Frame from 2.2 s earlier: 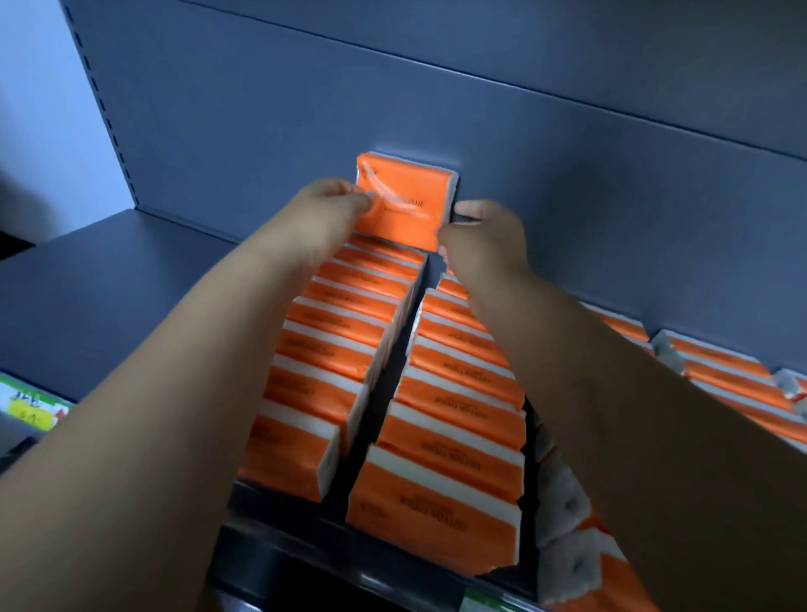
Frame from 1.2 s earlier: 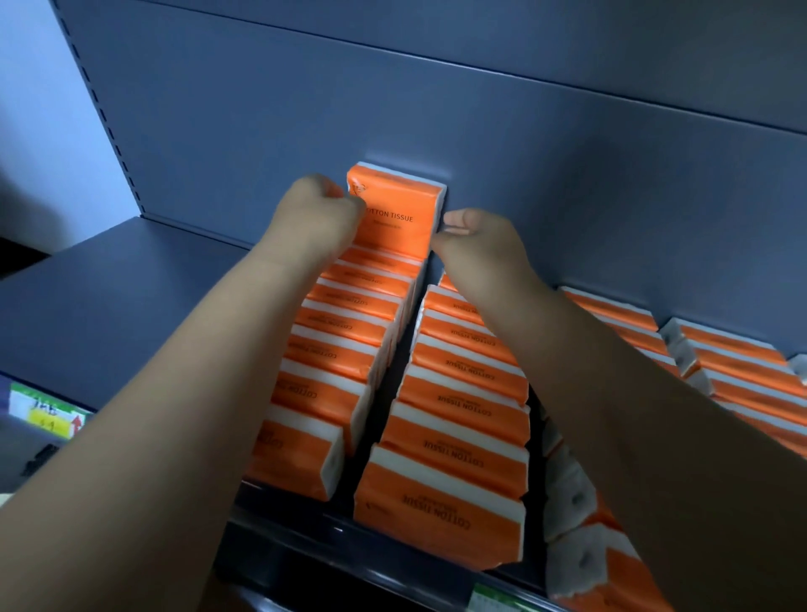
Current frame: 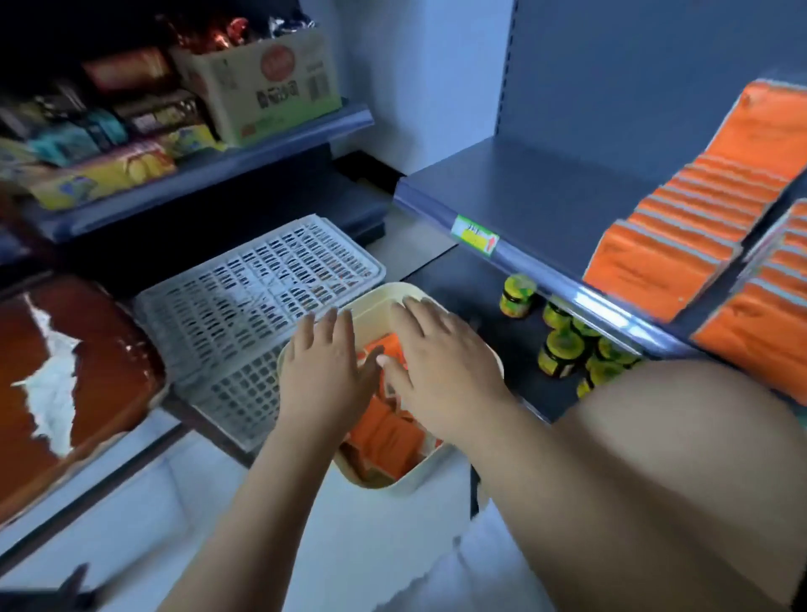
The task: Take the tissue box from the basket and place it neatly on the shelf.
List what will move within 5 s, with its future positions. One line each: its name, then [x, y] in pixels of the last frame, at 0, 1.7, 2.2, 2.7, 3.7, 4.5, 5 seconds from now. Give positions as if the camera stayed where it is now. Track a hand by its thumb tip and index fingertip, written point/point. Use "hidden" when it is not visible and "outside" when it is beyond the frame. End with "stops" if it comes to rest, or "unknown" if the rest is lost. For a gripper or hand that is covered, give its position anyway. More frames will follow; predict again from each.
orange tissue pack: hidden [371, 396] [371, 389] [359, 332] [618, 144] outside outside
orange tissue pack: hidden [410, 404] [418, 415] [415, 322] [698, 237] outside outside
left hand: [378, 346]/[342, 315] [379, 402]/[350, 385] [376, 380]/[352, 381] [352, 323]/[357, 335] [592, 133]/[635, 140] outside outside
right hand: [383, 354]/[397, 305] [404, 403]/[406, 388] [418, 385]/[420, 395] [421, 343]/[443, 279] [730, 254]/[754, 171] outside outside

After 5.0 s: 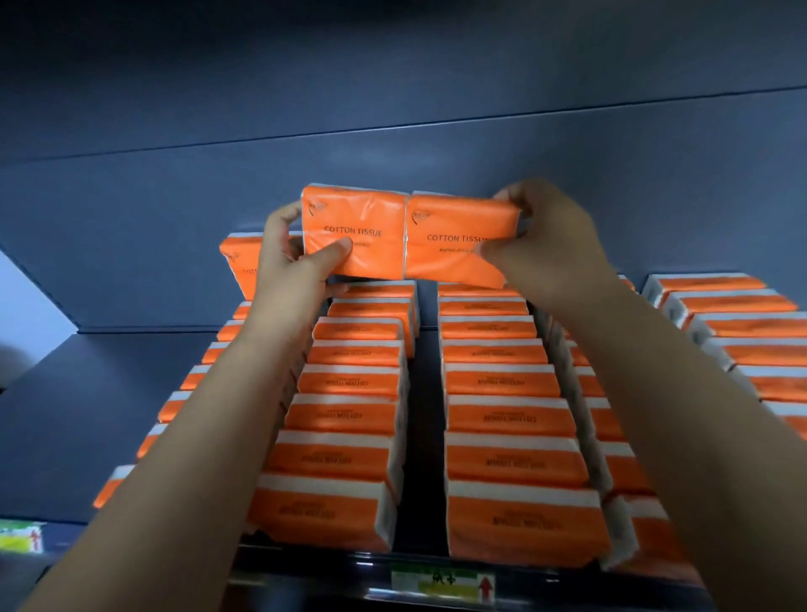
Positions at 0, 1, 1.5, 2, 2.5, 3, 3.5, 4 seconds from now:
orange tissue pack: [354, 232] [376, 262] [369, 262] [371, 262] [369, 264] [368, 263] [361, 259] [361, 259]
orange tissue pack: [460, 238] [477, 265] [483, 266] [483, 266] [483, 268] [484, 267] [481, 249] [478, 258]
left hand: [347, 245]/[319, 213] [360, 274]/[381, 223] [370, 266]/[368, 232] [360, 261]/[361, 233] [346, 250]/[356, 239] [358, 252]/[368, 227] [443, 263]/[442, 246] [450, 275]/[455, 254]
right hand: [489, 244]/[494, 207] [517, 266]/[508, 228] [522, 268]/[513, 232] [522, 266]/[514, 232] [521, 267]/[515, 233] [526, 267]/[515, 231] [522, 245]/[527, 214] [525, 267]/[518, 257]

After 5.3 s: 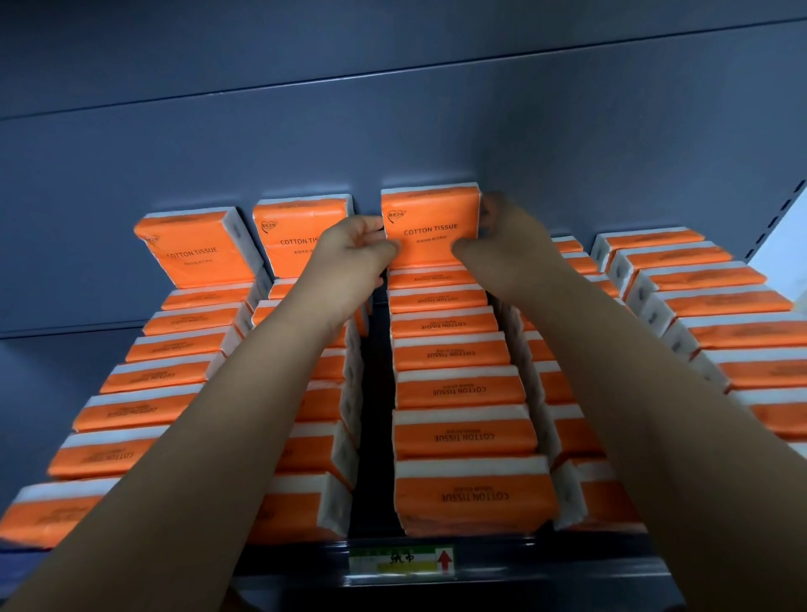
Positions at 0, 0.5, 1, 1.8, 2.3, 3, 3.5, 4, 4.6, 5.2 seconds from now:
left hand: [397, 240]/[402, 224] [396, 256]/[386, 267] [390, 247]/[363, 236] [116, 403]/[88, 349] outside outside outside outside outside outside
right hand: [462, 236]/[464, 211] [454, 243]/[466, 248] [445, 261]/[466, 272] [159, 357]/[215, 301] outside outside outside outside outside outside

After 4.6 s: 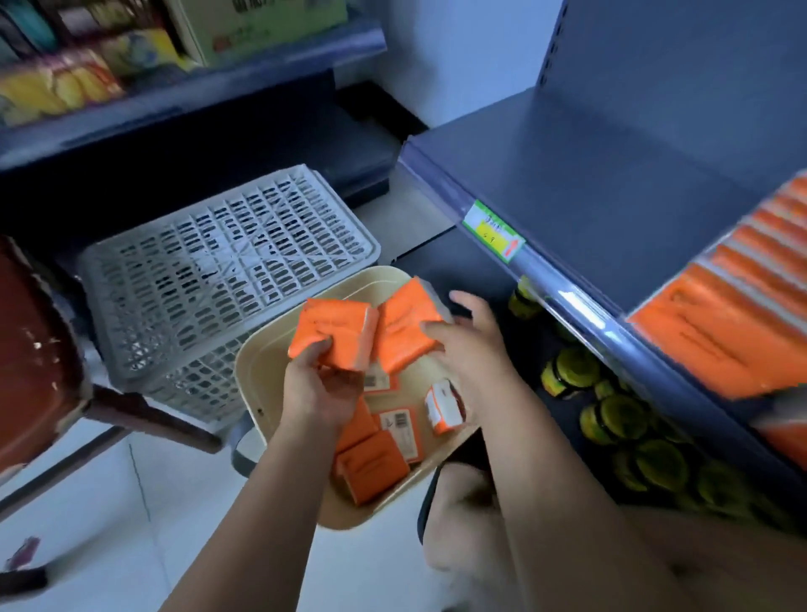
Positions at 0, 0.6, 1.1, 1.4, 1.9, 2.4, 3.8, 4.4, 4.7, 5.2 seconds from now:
orange tissue pack: [333, 333] [578, 206] outside outside hidden hidden outside outside stops
orange tissue pack: [409, 324] outside outside outside hidden hidden hidden hidden hidden hidden
left hand: [336, 341]/[339, 334] [553, 215]/[535, 198] outside outside outside outside outside unknown
right hand: [420, 328]/[440, 300] outside unknown

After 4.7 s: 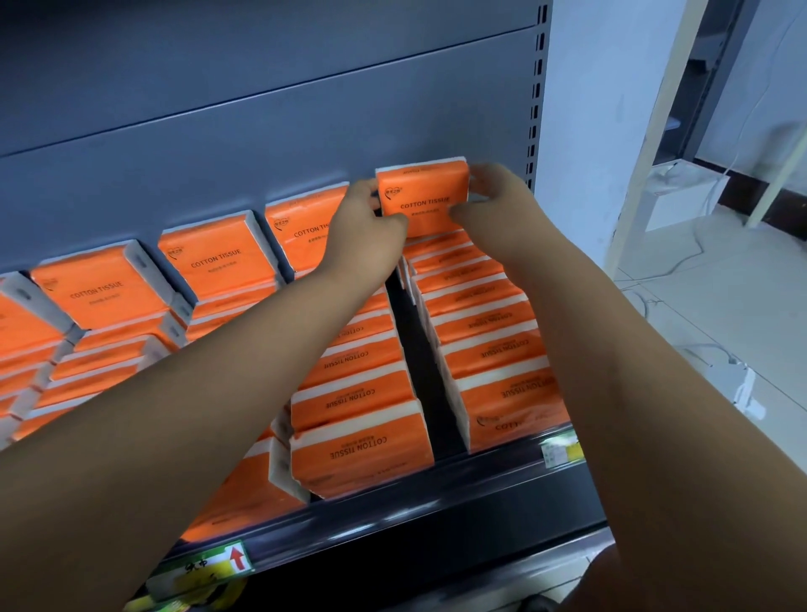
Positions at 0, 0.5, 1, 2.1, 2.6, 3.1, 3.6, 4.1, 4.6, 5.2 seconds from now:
orange tissue pack: [422, 198] [424, 200] [419, 195] hidden hidden hidden hidden hidden hidden [399, 180]
orange tissue pack: hidden hidden hidden outside outside outside outside outside outside [12, 323]
left hand: [391, 221]/[403, 190] [398, 226]/[403, 193] [396, 232]/[408, 224] outside outside outside outside outside outside outside
right hand: [457, 211]/[458, 169] [443, 218]/[441, 191] [460, 204]/[461, 197] outside outside outside outside outside outside [97, 312]/[96, 259]

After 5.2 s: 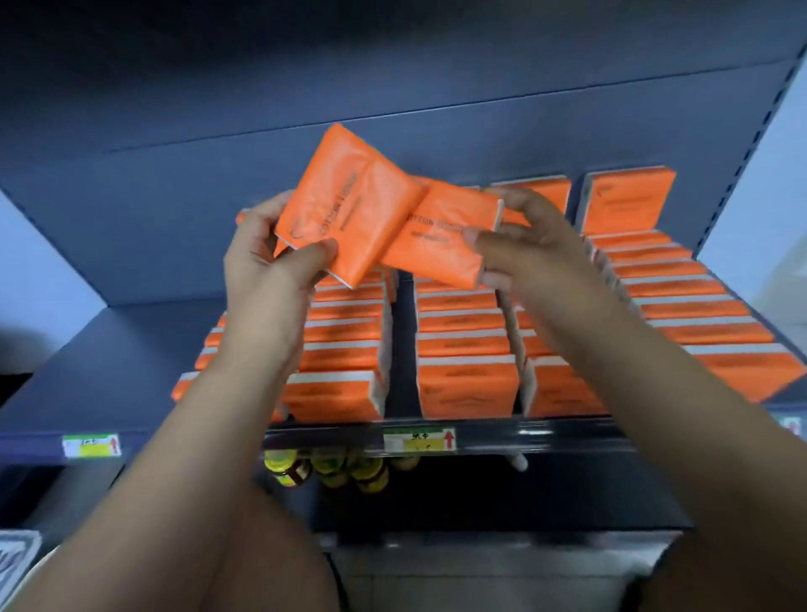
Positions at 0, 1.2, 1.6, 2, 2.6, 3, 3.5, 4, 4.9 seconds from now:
orange tissue pack: [347, 204] [551, 232] [546, 236] [542, 234] [546, 207] [540, 219] [541, 219] [541, 214] hidden
orange tissue pack: [441, 232] [644, 213] [641, 214] [637, 212] [645, 208] [645, 208] [645, 208] [645, 208] hidden
left hand: [331, 254]/[312, 211] [521, 252]/[526, 209] [518, 254]/[520, 211] [514, 252]/[516, 210] [513, 221]/[512, 192] [501, 230]/[508, 210] [501, 227]/[497, 209] [460, 262]/[421, 229] outside
right hand: [467, 237]/[478, 202] [694, 211]/[684, 178] [684, 210]/[680, 169] [678, 198]/[692, 149] [591, 212]/[575, 210] [574, 229]/[569, 224] [575, 232]/[574, 230] [488, 245]/[493, 217] outside/[40, 599]

